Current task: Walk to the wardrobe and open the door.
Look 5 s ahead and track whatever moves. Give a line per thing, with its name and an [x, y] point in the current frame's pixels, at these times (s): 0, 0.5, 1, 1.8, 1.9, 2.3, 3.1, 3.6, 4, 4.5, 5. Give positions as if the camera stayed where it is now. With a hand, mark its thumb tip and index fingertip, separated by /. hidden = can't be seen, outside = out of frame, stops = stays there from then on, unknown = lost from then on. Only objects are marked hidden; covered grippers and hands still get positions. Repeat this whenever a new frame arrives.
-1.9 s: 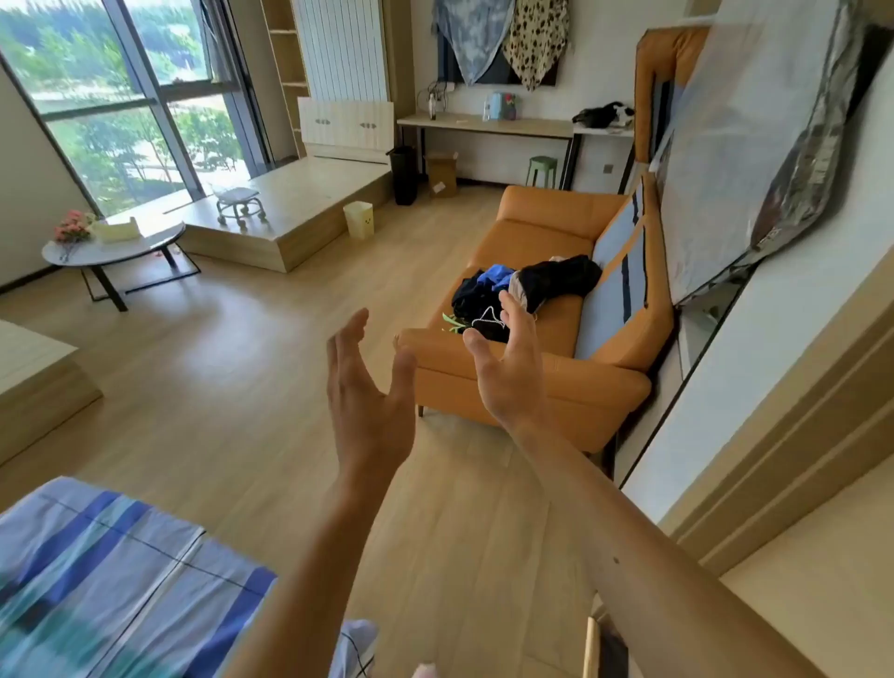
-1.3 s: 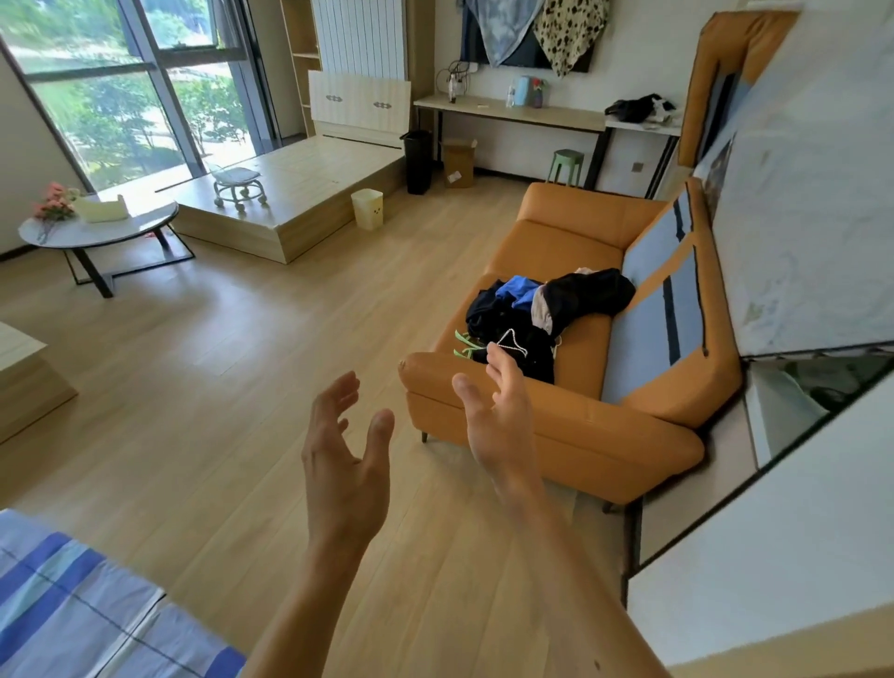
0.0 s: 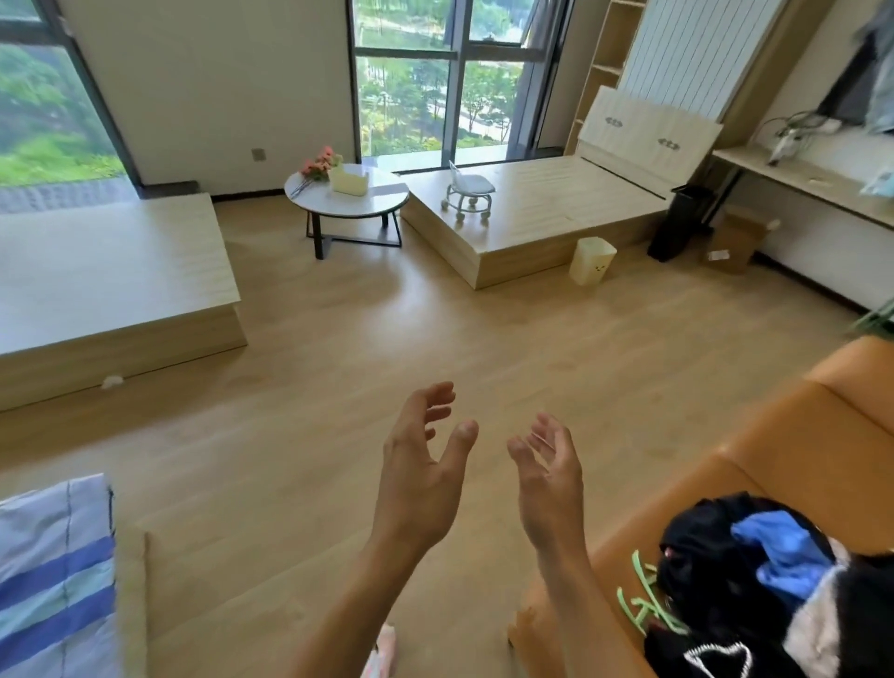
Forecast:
left hand: [467, 418]/[457, 384] [509, 246]/[507, 239] [570, 182]/[570, 180] [721, 151]/[726, 156] [732, 154]/[737, 160] [784, 151]/[787, 156] outside outside outside outside outside
right hand: [512, 433]/[538, 407] [541, 285]/[562, 279] [602, 216]/[616, 214] [744, 195]/[757, 192] [754, 197]/[767, 194] [798, 189]/[808, 189] outside outside outside outside outside

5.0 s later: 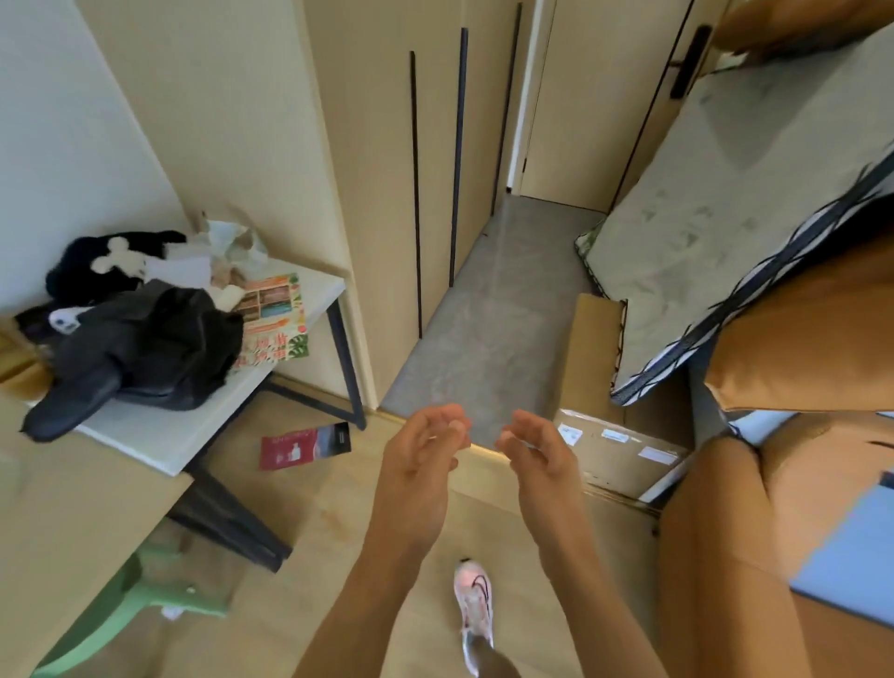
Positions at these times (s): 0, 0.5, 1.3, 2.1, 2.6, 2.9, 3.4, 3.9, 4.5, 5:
light wood wardrobe door with black handle: [369, 140] [369, 140] [369, 140] [369, 140] [327, 83] [340, 83] [371, 32] [402, 31] [410, 60] [420, 47]
left hand: [451, 423]/[464, 417] [487, 212]/[498, 209] [476, 93]/[482, 90] [431, 51]/[417, 48] [428, 53]/[411, 51] [428, 59]/[416, 60] [481, 70]/[481, 65] [507, 86]/[510, 76] [530, 119]/[525, 99] [527, 133]/[516, 112]
right hand: [503, 437]/[507, 415] [521, 225]/[522, 216] [504, 108]/[506, 101] [453, 70]/[451, 64] [437, 53]/[430, 54] [435, 47]/[436, 41] [464, 34]/[458, 30] [511, 30]/[495, 20] [530, 63]/[523, 27] [522, 71]/[515, 48]

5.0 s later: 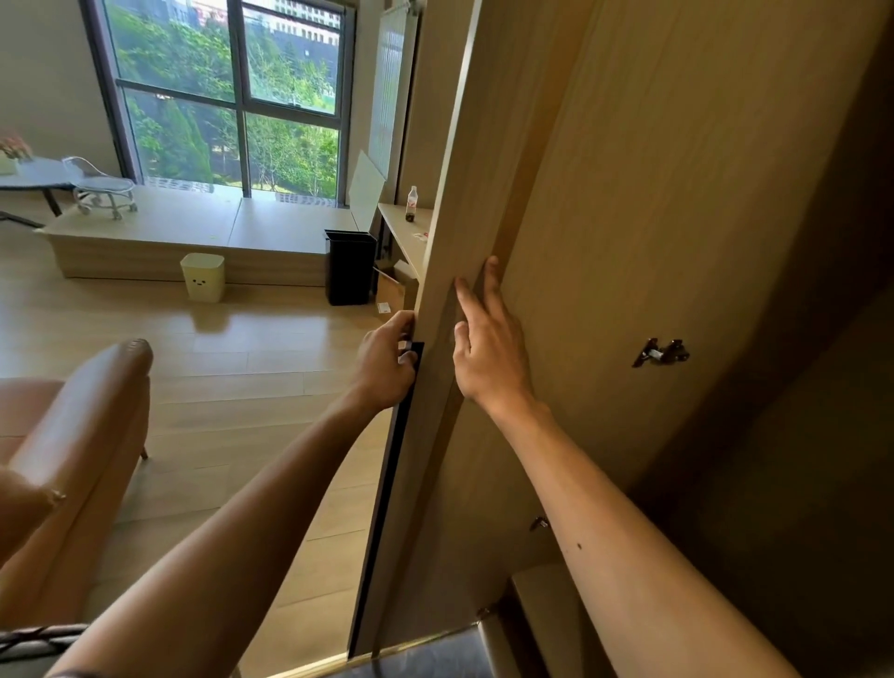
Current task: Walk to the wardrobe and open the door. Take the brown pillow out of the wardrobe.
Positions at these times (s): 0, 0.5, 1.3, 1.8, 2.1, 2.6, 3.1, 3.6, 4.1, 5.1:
light wood wardrobe door with black handle: [566, 287] [573, 271] outside stops
left hand: [409, 353]/[425, 320] [419, 343]/[422, 300] [640, 325]/[628, 269] outside outside outside outside outside outside outside
right hand: [457, 317]/[461, 272] [478, 310]/[484, 260] [701, 312]/[738, 269] outside outside outside outside outside outside unknown

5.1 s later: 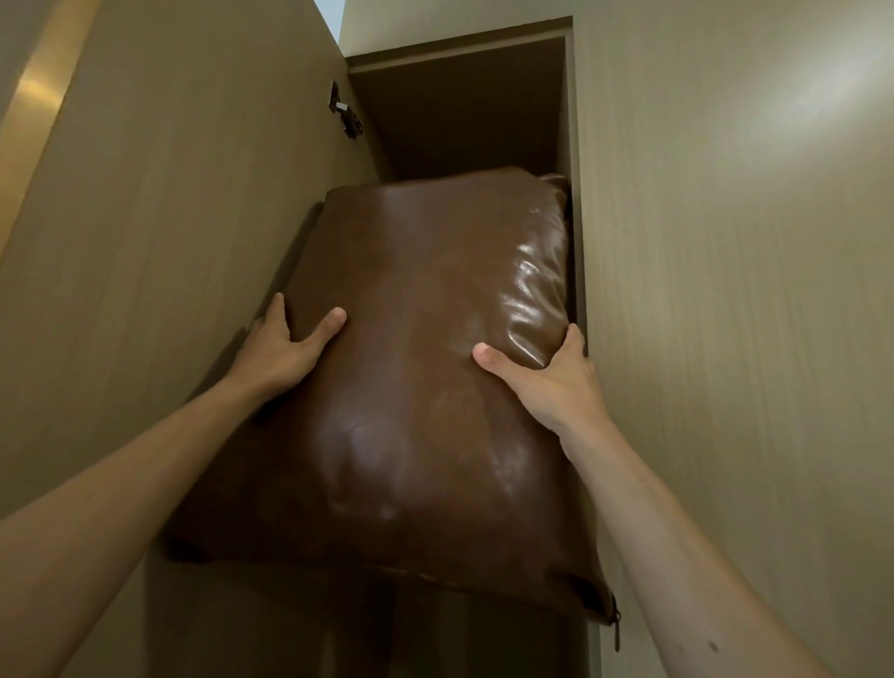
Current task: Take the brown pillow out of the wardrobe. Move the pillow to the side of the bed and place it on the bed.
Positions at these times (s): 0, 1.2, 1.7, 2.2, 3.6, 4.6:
brown leather pillow: [419, 384] [440, 473] [487, 676] outside hidden hidden
left hand: [341, 306]/[276, 295] [334, 371]/[293, 353] [306, 641]/[139, 576] unknown
right hand: [472, 344]/[574, 320] [515, 447]/[577, 396] [582, 642]/[567, 504] outside unknown

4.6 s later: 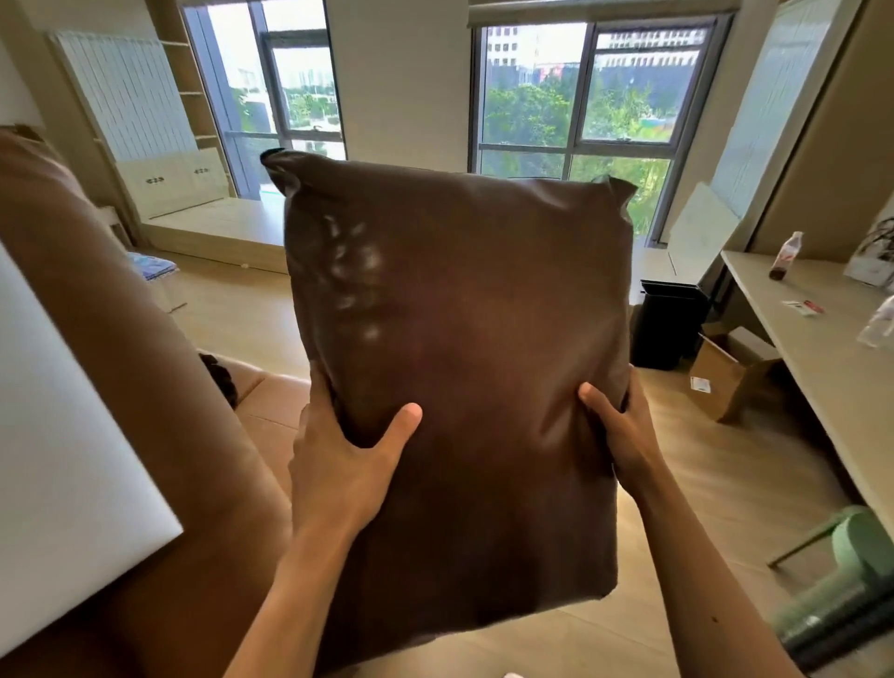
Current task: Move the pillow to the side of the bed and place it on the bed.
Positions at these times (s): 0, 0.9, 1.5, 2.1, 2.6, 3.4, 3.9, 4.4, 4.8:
brown leather pillow: [461, 391] [542, 266] [526, 227] [480, 201] [408, 189] [294, 178] [228, 174] [164, 174] [107, 171]
left hand: [416, 405]/[330, 346] [509, 251]/[482, 244] [498, 215]/[471, 217] [457, 193]/[437, 193] [392, 182]/[369, 188] [279, 170]/[261, 177] [215, 164]/[196, 174] [144, 165]/[125, 178] [89, 163]/[73, 173]
right hand: [576, 384]/[598, 357] [593, 266]/[608, 260] [563, 218]/[581, 217] [504, 195]/[510, 193] [425, 181]/[424, 179] [308, 171]/[307, 171] [242, 171]/[241, 166] [176, 167]/[177, 163] [119, 164]/[117, 166]

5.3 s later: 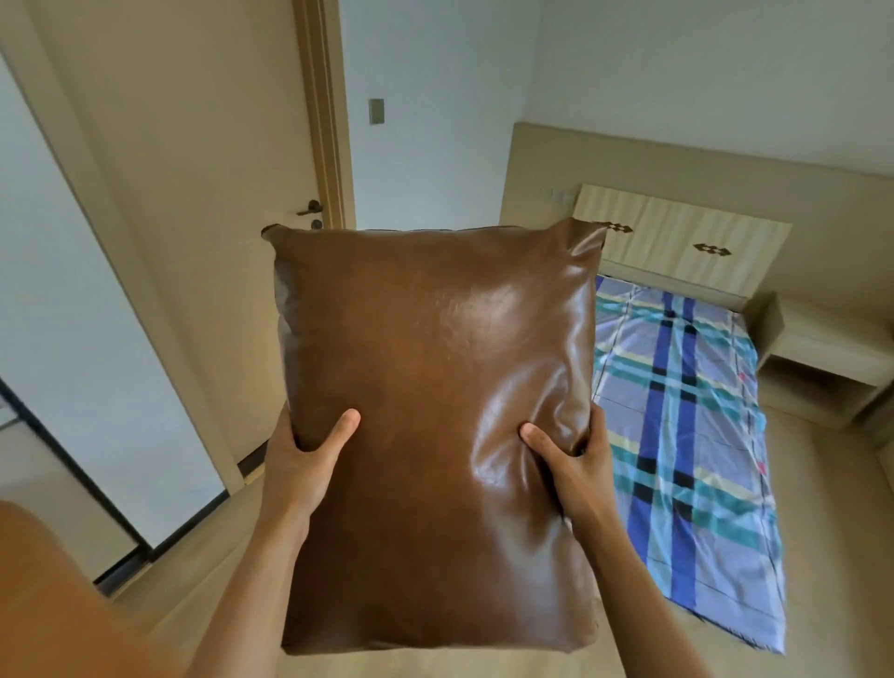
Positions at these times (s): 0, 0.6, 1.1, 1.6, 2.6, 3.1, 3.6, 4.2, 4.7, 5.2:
brown leather pillow: [439, 433] [413, 279] [406, 232] [405, 215] [496, 190] [536, 179] [574, 186] [603, 213] [612, 260] [629, 271]
left hand: [352, 405]/[312, 387] [369, 258]/[344, 254] [375, 212]/[358, 211] [383, 193]/[383, 192] [487, 171]/[484, 175] [531, 162]/[532, 166] [573, 171]/[578, 172] [612, 200]/[618, 205] [629, 251]/[631, 255] [647, 259]/[654, 261]
right hand: [522, 425]/[559, 399] [463, 282]/[488, 278] [443, 241]/[464, 245] [431, 230]/[450, 233] [513, 195]/[531, 203] [547, 183]/[562, 194] [580, 188]/[592, 203] [603, 214]/[609, 231] [614, 264]/[617, 275] [631, 269]/[643, 287]

